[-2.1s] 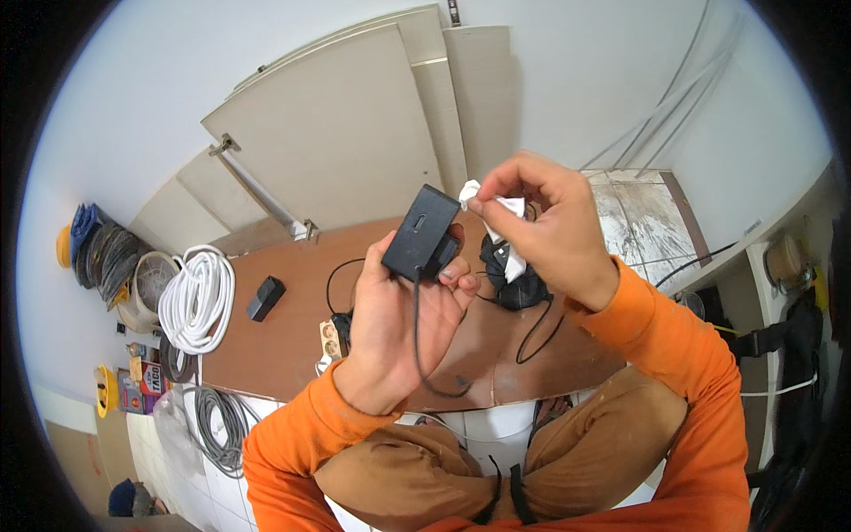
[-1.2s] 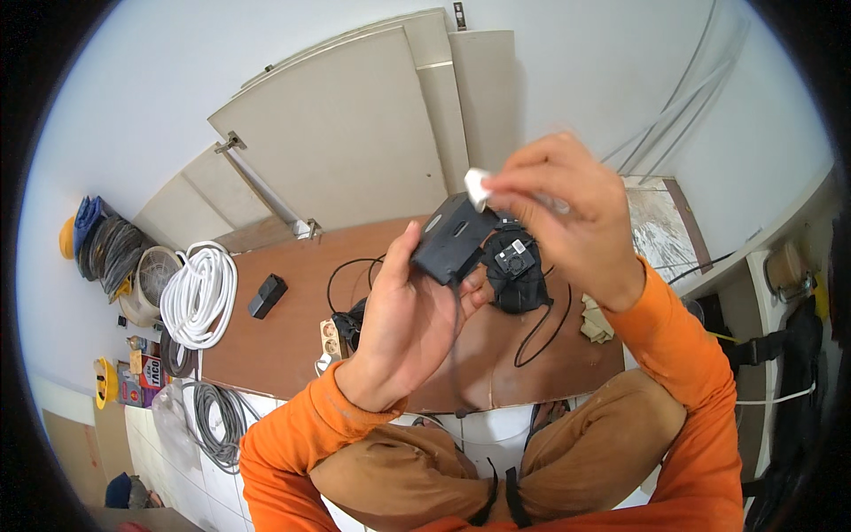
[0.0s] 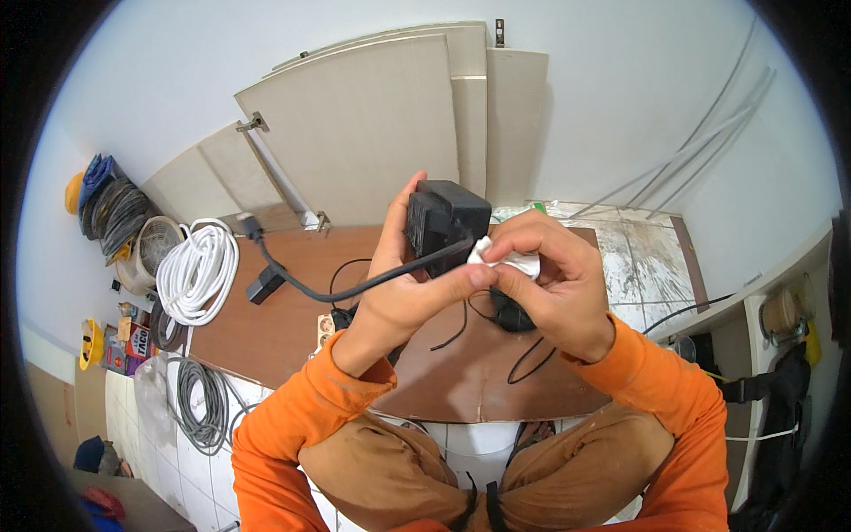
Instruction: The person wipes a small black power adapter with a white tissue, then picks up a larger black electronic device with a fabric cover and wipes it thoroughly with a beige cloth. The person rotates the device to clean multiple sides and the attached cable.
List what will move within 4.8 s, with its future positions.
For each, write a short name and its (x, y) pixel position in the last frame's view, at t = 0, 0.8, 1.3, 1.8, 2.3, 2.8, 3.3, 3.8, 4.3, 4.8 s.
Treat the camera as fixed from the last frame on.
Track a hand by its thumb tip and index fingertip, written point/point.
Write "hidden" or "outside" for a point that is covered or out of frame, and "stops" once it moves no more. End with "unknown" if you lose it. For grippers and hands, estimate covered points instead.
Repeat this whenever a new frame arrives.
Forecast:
small black power adapter with short cable: (447, 226) (473, 278) (462, 280) (464, 281) (482, 295) (458, 266) (449, 276) (435, 253) (448, 272) (468, 309)
white tissue: (505, 261) (557, 288) (543, 302) (547, 283) (543, 261) (535, 295) (532, 280) (519, 259) (506, 276) (539, 223)
left hand: (479, 263)/(427, 173) (475, 333)/(478, 210) (463, 328)/(468, 217) (466, 331)/(462, 209) (477, 345)/(482, 222) (481, 334)/(453, 201) (478, 332)/(451, 220) (460, 288)/(433, 211) (460, 368)/(423, 185) (473, 396)/(417, 177)
right hand: (490, 268)/(489, 254) (543, 286)/(541, 270) (534, 292)/(528, 275) (531, 275)/(525, 252) (532, 264)/(524, 242) (532, 298)/(529, 281) (542, 320)/(532, 295) (529, 276)/(526, 255) (495, 283)/(506, 260) (524, 224)/(527, 202)

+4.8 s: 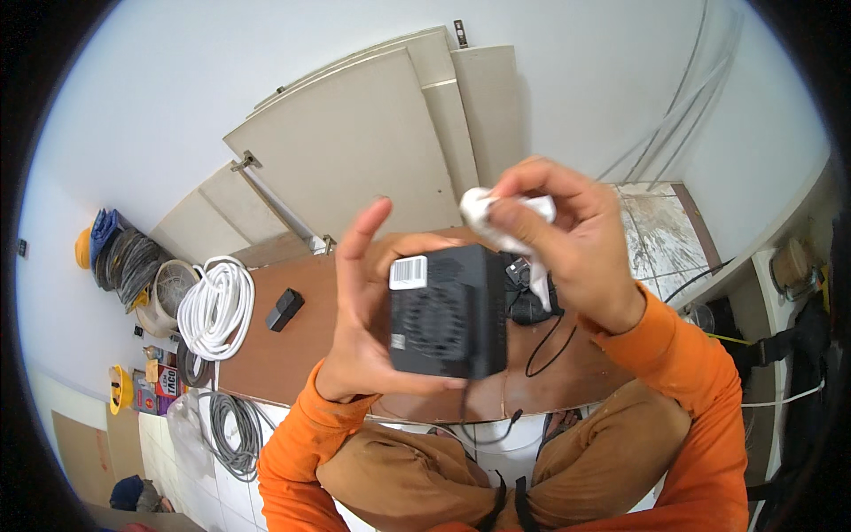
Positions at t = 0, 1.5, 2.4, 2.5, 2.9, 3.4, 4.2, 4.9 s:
small black power adapter with short cable: (447, 311) (501, 351) (474, 377) (502, 380) (505, 408) (465, 377) (469, 328) (458, 302)
white tissue: (503, 219) (502, 324) (492, 424) (505, 364) (500, 384) (502, 332) (481, 287) (497, 304)
left hand: (466, 393)/(382, 197) (501, 417)/(439, 212) (490, 413)/(491, 223) (482, 443)/(494, 240) (463, 456)/(534, 323) (452, 370)/(510, 297) (435, 311)/(491, 268) (485, 358)/(461, 245)
right hand: (487, 223)/(489, 201) (520, 322)/(507, 312) (520, 394)/(511, 402) (520, 362)/(510, 356) (510, 384)/(499, 392) (512, 380)/(487, 375) (507, 297)/(480, 287) (490, 307)/(479, 301)

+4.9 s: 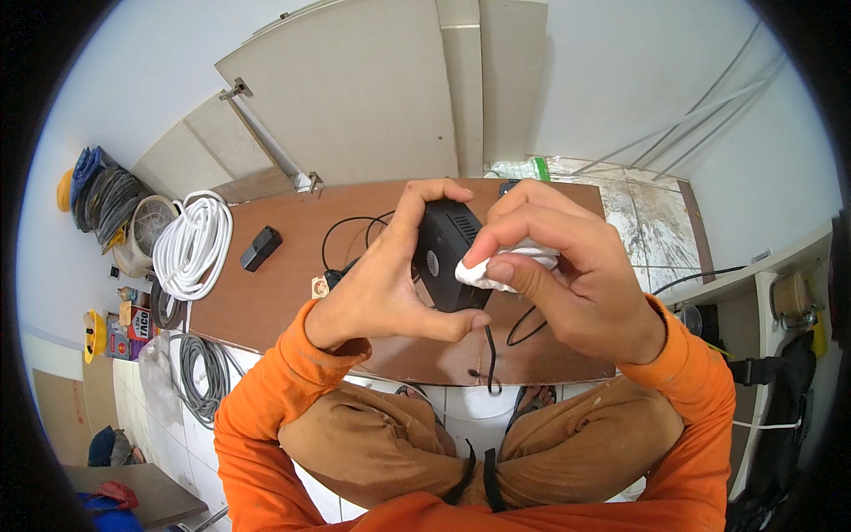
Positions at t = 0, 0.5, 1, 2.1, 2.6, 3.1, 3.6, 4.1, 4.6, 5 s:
small black power adapter with short cable: (452, 257) (474, 280) (484, 268) (499, 339) (423, 189) (440, 192) (447, 188) (452, 183) (400, 183) (374, 239)
white tissue: (503, 266) (467, 258) (538, 228) (498, 245) (521, 206) (507, 192) (459, 182) (443, 211) (542, 186) (553, 342)
left hand: (474, 325)/(463, 192) (474, 332)/(461, 188) (469, 299)/(496, 226) (475, 353)/(504, 384) (367, 227)/(427, 158) (375, 188)/(482, 186) (399, 154)/(487, 190) (411, 161)/(513, 193) (357, 165)/(448, 190) (378, 241)/(386, 234)
right hand: (493, 268)/(481, 260) (490, 261)/(480, 246) (526, 228)/(521, 217) (492, 228)/(478, 222) (509, 208)/(518, 174) (512, 188)/(512, 174) (489, 202)/(477, 182) (474, 220)/(462, 200) (542, 190)/(540, 176) (548, 335)/(551, 334)

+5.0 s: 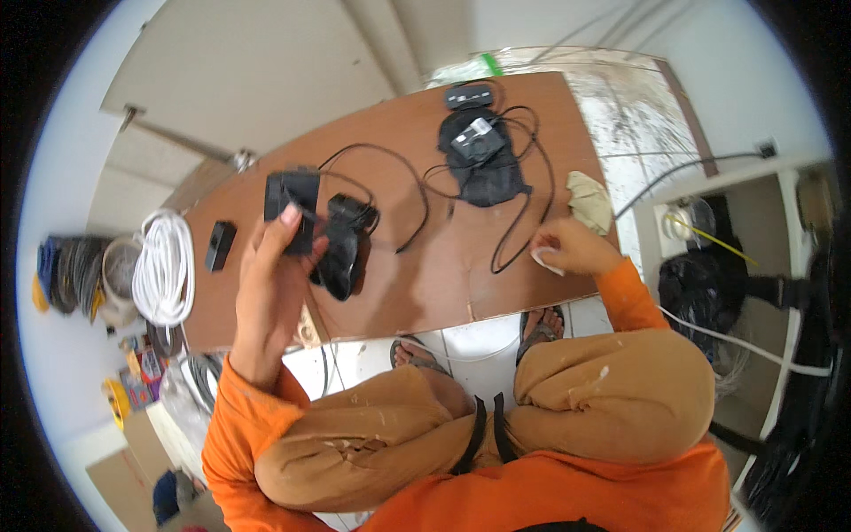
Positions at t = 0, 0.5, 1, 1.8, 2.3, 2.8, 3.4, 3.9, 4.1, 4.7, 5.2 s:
small black power adapter with short cable: (291, 210) (331, 268) (427, 288) (421, 297) stops
black fabric cap with camera device and cable: (340, 255) (340, 255) (340, 255) (340, 255) (340, 255) (327, 248) (309, 256) (271, 236) (254, 256) (175, 206) (193, 256)
left hand: (289, 215)/(304, 200) (337, 272)/(315, 251) (441, 303)/(409, 264) (430, 309)/(410, 276) (368, 251)/(366, 239) (357, 246)/(338, 229) (283, 224)/(279, 211) (194, 249)/(196, 216) (175, 266)/(185, 224) (78, 270)/(85, 221) (152, 241)/(146, 208)
right hand: (539, 253)/(541, 251) (541, 255)/(541, 251) (548, 254)/(544, 247) (552, 245)/(550, 238) (561, 236)/(560, 229) (560, 237)/(559, 229) (570, 238)/(574, 221) (589, 207)/(601, 176) (582, 214)/(591, 184) (594, 101)/(592, 79) (101, 268)/(114, 234)

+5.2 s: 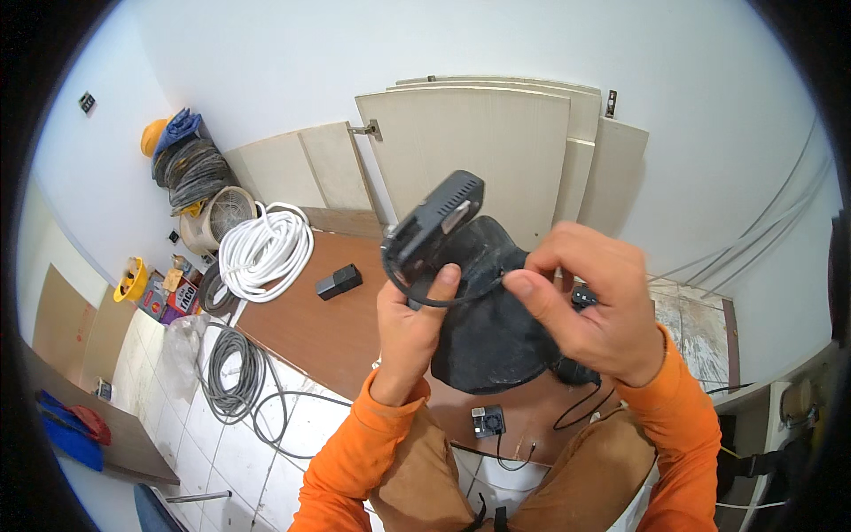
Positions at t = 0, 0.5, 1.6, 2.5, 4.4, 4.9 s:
black fabric cap with camera device and cable: (481, 303) (430, 256) (421, 279) (446, 311) (495, 111) (516, 102)
left hand: (454, 270)/(448, 244) (447, 274)/(417, 224) (402, 244)/(398, 235) (415, 253)/(445, 248) (442, 46)/(471, 50) (474, 34)/(514, 36)
right hand: (518, 279)/(531, 274) (462, 268)/(481, 307) (534, 250)/(526, 278) (719, 147)/(730, 129) (615, 239)/(624, 206) (568, 186)/(569, 154)

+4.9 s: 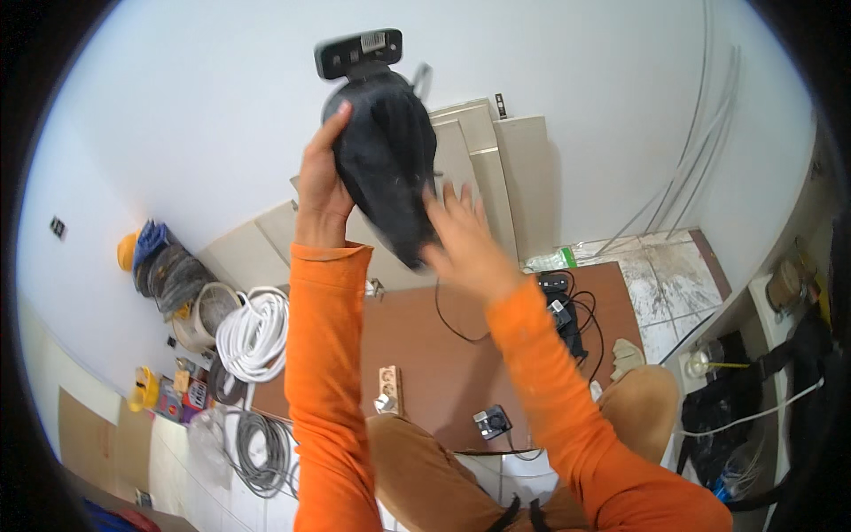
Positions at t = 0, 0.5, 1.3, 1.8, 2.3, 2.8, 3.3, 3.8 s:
black fabric cap with camera device and cable: (386, 160) (393, 171) (363, 176) (359, 228) (356, 210) (384, 176) (410, 197) (430, 218)
left hand: (342, 117)/(372, 105) (326, 131)/(348, 115) (299, 156)/(324, 130) (321, 171)/(345, 167) (326, 200)/(319, 199) (352, 163)/(348, 165) (357, 148)/(384, 143) (375, 192)/(410, 186)

